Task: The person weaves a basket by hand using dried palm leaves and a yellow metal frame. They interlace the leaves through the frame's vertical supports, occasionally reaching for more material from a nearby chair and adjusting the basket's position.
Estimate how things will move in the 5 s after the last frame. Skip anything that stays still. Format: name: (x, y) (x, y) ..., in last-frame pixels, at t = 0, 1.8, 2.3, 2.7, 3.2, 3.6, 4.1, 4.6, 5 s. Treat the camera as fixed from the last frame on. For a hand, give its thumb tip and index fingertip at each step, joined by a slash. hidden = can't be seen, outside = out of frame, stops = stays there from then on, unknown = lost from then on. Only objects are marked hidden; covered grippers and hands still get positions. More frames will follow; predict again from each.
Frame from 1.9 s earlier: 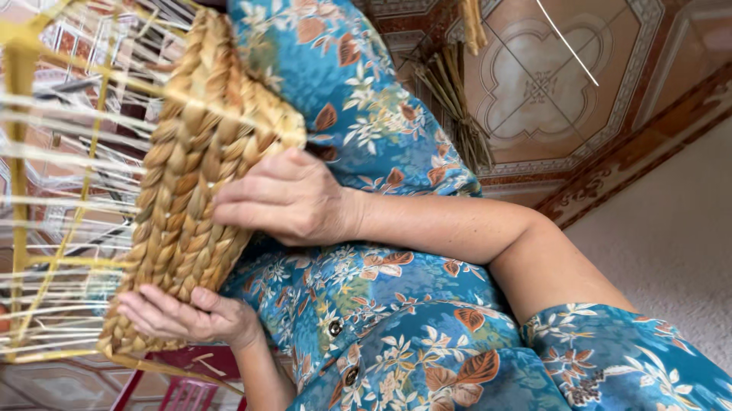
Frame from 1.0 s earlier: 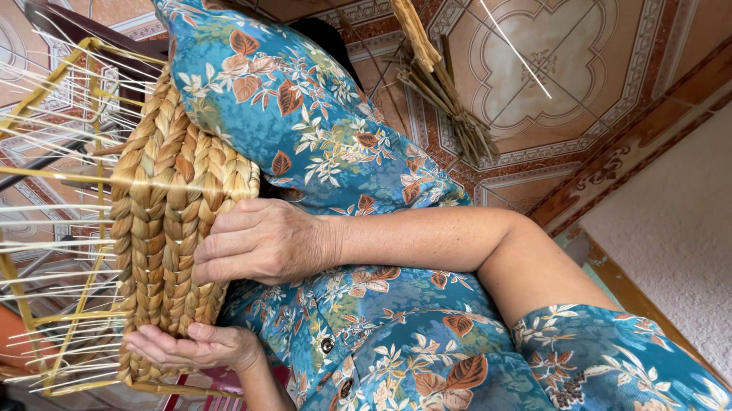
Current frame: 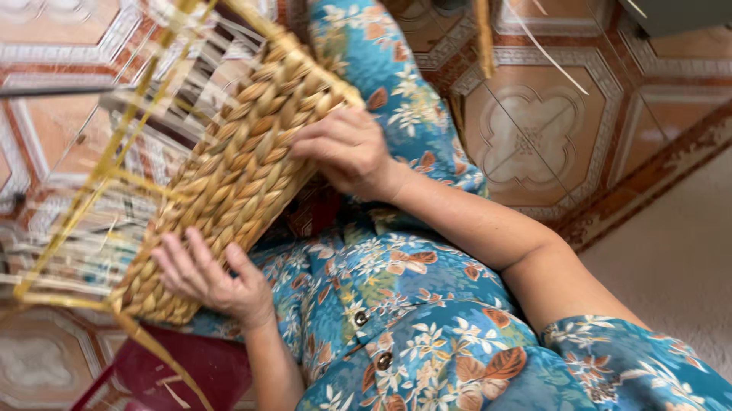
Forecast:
woven basket on yellow metal frame: (200, 171) hidden hidden hidden (185, 172) stops
tied bundle of dried palm leaves: hidden (292, 369) (285, 368) (274, 359) outside outside (133, 296) (116, 389) (111, 403)
left hand: (229, 244)/(189, 228) (292, 364)/(288, 385) (273, 352)/(289, 354) (267, 343)/(268, 340) outside outside (262, 398)/(246, 377) outside outside

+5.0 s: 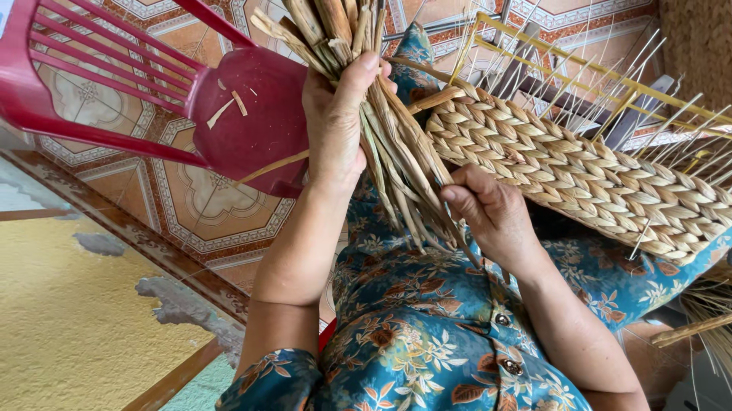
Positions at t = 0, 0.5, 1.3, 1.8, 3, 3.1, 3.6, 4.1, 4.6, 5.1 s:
woven basket on yellow metal frame: (583, 148) (583, 148) (583, 148) (583, 148) (583, 148) (583, 148) (564, 136) (563, 136) (567, 133) (570, 134)
tied bundle of dried palm leaves: (377, 120) (368, 126) (395, 110) (244, 106) stops
long tan palm leaf strip: (286, 162) (286, 162) (286, 162) (286, 162) (286, 162) (286, 162) (286, 162) (286, 162) (285, 46) outside
shorter brown palm leaf strip: (421, 143) (402, 152) (433, 149) (521, 164) (286, 126) (295, 119) (332, 89) (444, 76) (374, 46) (361, 35)
left hand: (368, 62)/(365, 39) (350, 56)/(347, 40) (416, 101)/(415, 78) (216, 31)/(190, 18) (228, 6)/(244, 7) outside/(242, 3) (433, 70)/(435, 63) (440, 74)/(445, 71) (440, 88)/(417, 75) (442, 72)/(444, 61)
right hand: (447, 193)/(452, 198) (431, 214)/(439, 225) (450, 195)/(446, 185) (525, 204)/(509, 203) (487, 116)/(483, 111) (489, 92)/(488, 85) (462, 71)/(468, 62) (463, 71)/(468, 63) (466, 74)/(467, 65) (469, 77)/(468, 67)

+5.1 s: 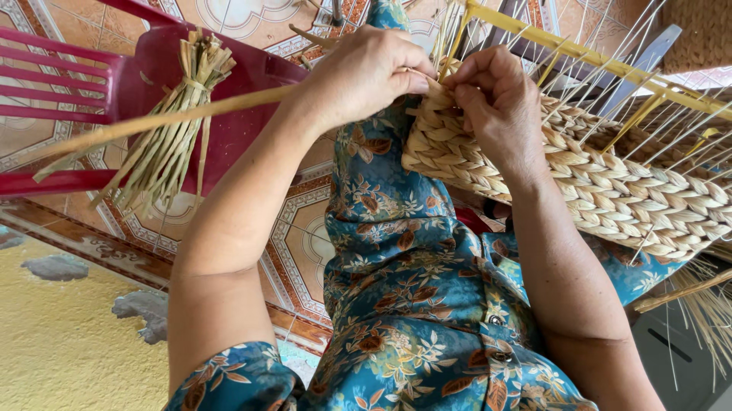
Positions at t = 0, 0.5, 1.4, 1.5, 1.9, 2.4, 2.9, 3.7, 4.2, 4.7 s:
woven basket on yellow metal frame: (578, 143) (593, 155) (566, 227) (580, 227) (592, 214) (563, 186) (584, 198) (573, 199) (559, 190) (576, 199)
long tan palm leaf strip: (217, 108) (254, 85) (619, 341) (620, 338) (564, 276) (510, 274) (451, 273) (574, 258) outside (541, 227)
shorter brown palm leaf strip: (320, 41) hidden hidden hidden hidden hidden hidden (667, 331) (655, 336) (643, 341)
left hand: (431, 86)/(432, 69) (424, 82)/(425, 74) (466, 96)/(474, 11) (465, 136)/(485, 57) (535, 223)/(552, 200) (607, 308)/(637, 287) (622, 302)/(629, 285) outside outside (659, 310)/(652, 304)
right hand: (463, 88)/(463, 79) (437, 77)/(452, 75) outside outside (728, 304)/outside (708, 303)/(720, 294) outside outside outside outside

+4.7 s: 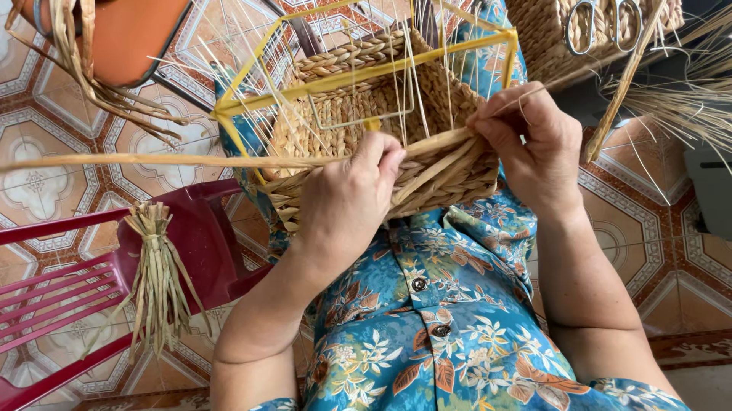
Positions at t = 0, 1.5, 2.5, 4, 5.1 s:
long tan palm leaf strip: (246, 161) (234, 218) (234, 250) (431, 196) (223, 191)
shorter brown palm leaf strip: (429, 177) (431, 144) (271, 200) (280, 227) (278, 234)
left hand: (403, 149)/(389, 149) (462, 135)/(462, 132) (419, 159)/(429, 122) (448, 156)/(439, 154) (389, 167)/(381, 158)
right hand: (478, 117)/(484, 111) (475, 114)/(477, 101) (479, 104)/(491, 95) (446, 111)/(451, 115) (464, 114)/(463, 106)

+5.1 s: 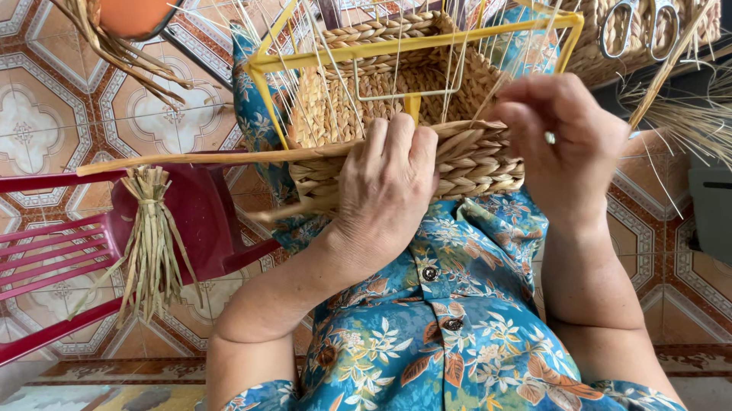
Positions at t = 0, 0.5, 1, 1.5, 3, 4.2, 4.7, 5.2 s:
woven basket on yellow metal frame: (400, 108) (407, 91) (397, 106) (398, 101) (417, 106) (411, 107) (415, 108) (417, 102)
long tan palm leaf strip: (252, 158) (229, 185) (315, 204) (397, 222) hidden (192, 176) (351, 61) (474, 35)
shorter brown palm leaf strip: (303, 208) (307, 91) (368, 45) (427, 107) (415, 184) hidden hidden hidden
left hand: (422, 150)/(418, 140) (458, 170)/(440, 153) (443, 129)/(437, 119) (439, 135)/(431, 119) (375, 180)/(366, 176) (385, 163)/(366, 141) (426, 179)/(407, 167) (413, 113)/(412, 113)
right hand: (510, 103)/(511, 94) (451, 122)/(459, 111) (463, 118)/(474, 107) (472, 114)/(469, 106) (458, 115)/(464, 118) (430, 131)/(430, 116) (443, 115)/(441, 108) (440, 145)/(424, 125)

